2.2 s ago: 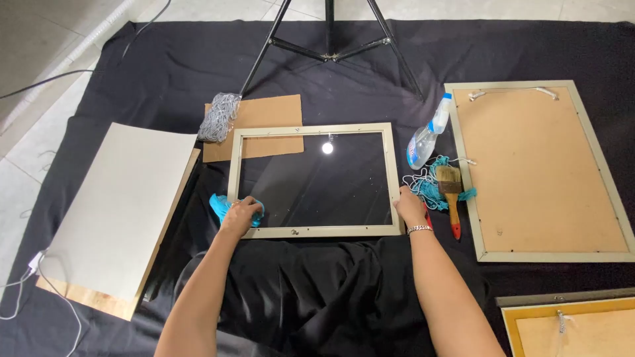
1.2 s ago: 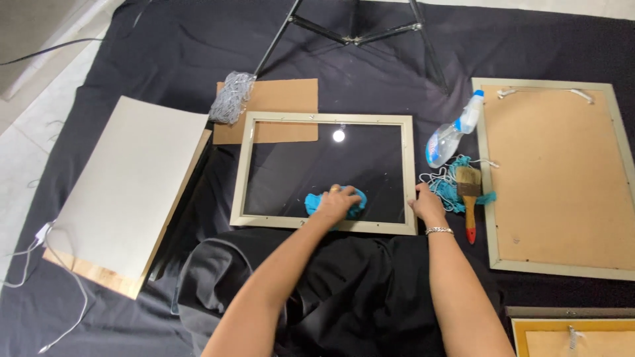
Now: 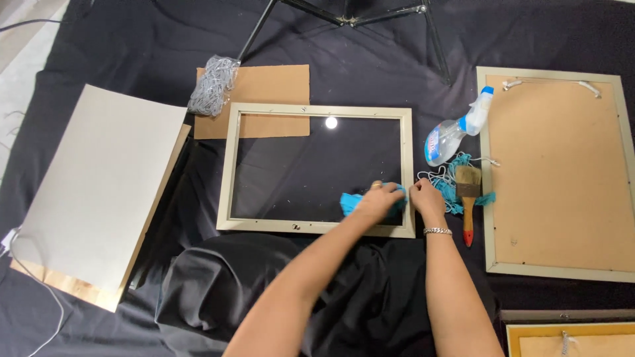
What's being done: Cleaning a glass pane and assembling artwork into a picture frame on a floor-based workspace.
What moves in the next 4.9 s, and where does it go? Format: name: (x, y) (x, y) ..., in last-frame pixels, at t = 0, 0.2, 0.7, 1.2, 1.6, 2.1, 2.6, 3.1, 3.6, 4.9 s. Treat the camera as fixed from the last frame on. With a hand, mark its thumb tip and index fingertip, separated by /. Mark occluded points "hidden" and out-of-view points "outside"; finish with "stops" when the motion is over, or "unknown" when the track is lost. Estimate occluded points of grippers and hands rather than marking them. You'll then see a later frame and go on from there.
blue cleaning cloth: (369, 202) (371, 201) (259, 182) (334, 178) (371, 171) (271, 157) (274, 153) (372, 150) (368, 165) (360, 156)
left hand: (390, 201)/(401, 196) (390, 200)/(401, 195) (244, 174)/(251, 166) (356, 167)/(362, 158) (394, 161)/(402, 156) (254, 144)/(259, 134) (295, 133)/(291, 123) (400, 141)/(410, 128) (392, 176)/(403, 170) (377, 151)/(384, 144)
right hand: (414, 188)/(414, 189) (410, 185)/(418, 177) (414, 193)/(420, 187) (405, 182)/(418, 172) stops

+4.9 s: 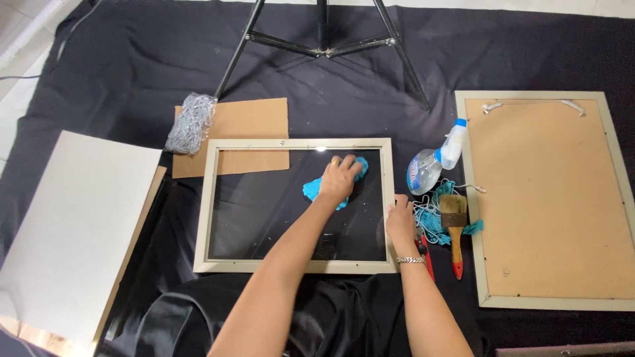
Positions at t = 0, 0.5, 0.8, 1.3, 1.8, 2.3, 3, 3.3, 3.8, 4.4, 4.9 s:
blue cleaning cloth: (333, 182) (312, 235) (315, 194) (302, 194) (265, 236) (283, 170) (279, 254) (275, 223) (271, 164) (252, 240) (255, 161)
left hand: (351, 175)/(357, 169) (335, 244)/(338, 243) (325, 177)/(334, 173) (314, 200)/(320, 191) (276, 238)/(290, 236) (294, 160)/(301, 155) (278, 266)/(288, 258) (267, 230)/(283, 224) (269, 170)/(283, 161) (246, 248)/(261, 241) (252, 164)/(264, 154)

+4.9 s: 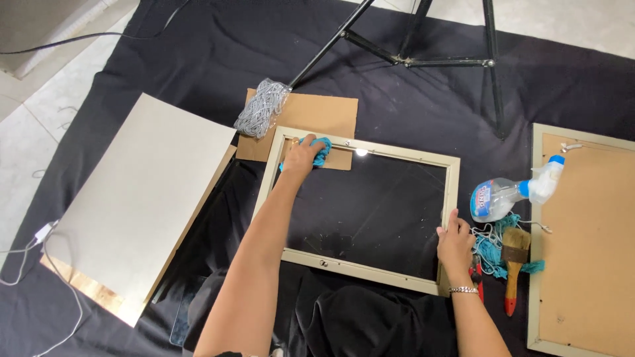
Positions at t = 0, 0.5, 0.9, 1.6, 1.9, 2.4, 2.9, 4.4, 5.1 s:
blue cleaning cloth: (314, 153) (281, 232) (298, 166) (299, 192) (356, 223) (417, 245) (286, 225) (286, 193) (407, 199)
left hand: (310, 154)/(323, 147) (275, 233)/(284, 233) (292, 170)/(298, 159) (301, 202)/(297, 189) (359, 230)/(361, 216) (425, 247)/(429, 247) (278, 218)/(285, 218) (280, 187)/(286, 177) (421, 197)/(427, 183)

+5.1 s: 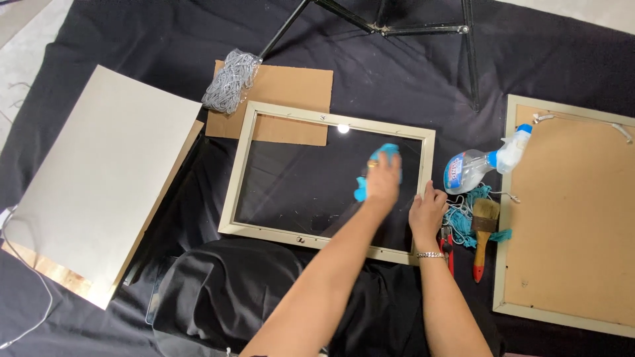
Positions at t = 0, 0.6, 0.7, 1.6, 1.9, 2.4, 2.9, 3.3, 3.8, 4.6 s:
blue cleaning cloth: (376, 172) (309, 158) (278, 149) (380, 162) (396, 174) (381, 209) (379, 197) (392, 181) (329, 177) (278, 208)
left hand: (390, 170)/(396, 156) (300, 157)/(307, 142) (271, 151)/(272, 135) (392, 157)/(396, 145) (406, 179)/(418, 165) (337, 218)/(339, 189) (234, 196)/(229, 184) (229, 194)/(223, 184) stops
right hand: (418, 194)/(429, 181) (415, 199)/(427, 183) (415, 199)/(427, 183) (415, 195)/(429, 180) (415, 196)/(428, 180) (418, 193)/(433, 180) (374, 188)/(390, 174) (395, 173)/(395, 158) (310, 178)/(320, 159) (271, 222)/(272, 215)

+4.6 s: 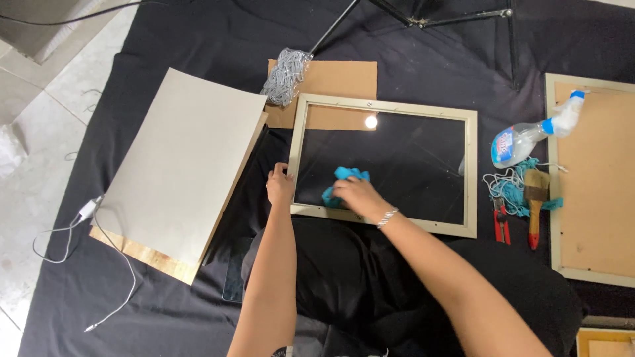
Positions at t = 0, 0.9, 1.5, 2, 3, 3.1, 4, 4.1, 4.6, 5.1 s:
blue cleaning cloth: (344, 187) (399, 195) (325, 185) (326, 188) (329, 166) (330, 173) (322, 141) (328, 146) (395, 152) (440, 155)
left hand: (292, 176)/(287, 168) (295, 170)/(290, 176) (298, 171)/(291, 181) (296, 173)/(291, 166) (294, 174)/(288, 167) (294, 174)/(288, 167) (294, 171)/(286, 166) stops
right hand: (337, 202)/(337, 195) (387, 206)/(382, 202) (298, 190)/(307, 184) (312, 197)/(309, 195) (313, 161)/(304, 152) (311, 175)/(302, 164) (306, 132)/(306, 114) (321, 133)/(318, 117) (403, 136)/(400, 119) (456, 139)/(460, 127)

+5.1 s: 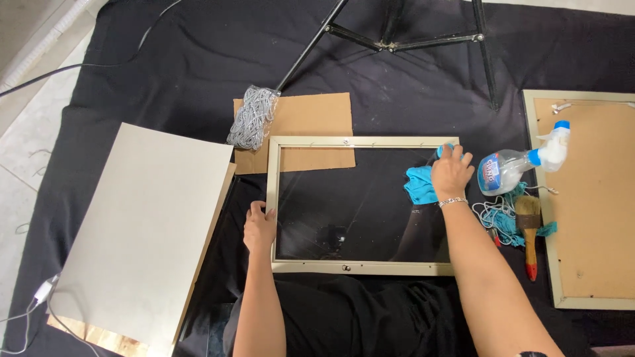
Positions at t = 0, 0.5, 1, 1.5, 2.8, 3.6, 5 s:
blue cleaning cloth: (429, 179) (390, 185) (312, 188) (364, 196) (428, 194) (375, 197) (408, 216)
left hand: (273, 211)/(263, 208) (273, 211)/(266, 207) (275, 211)/(267, 208) (274, 211)/(266, 207) (276, 209)/(269, 207) (277, 210)/(270, 207) (272, 214)/(249, 213)
right hand: (443, 160)/(446, 148) (382, 165)/(387, 150) (285, 182)/(280, 167) (368, 185)/(364, 166) (433, 178)/(437, 159) (351, 192)/(354, 177) (385, 200)/(390, 185)

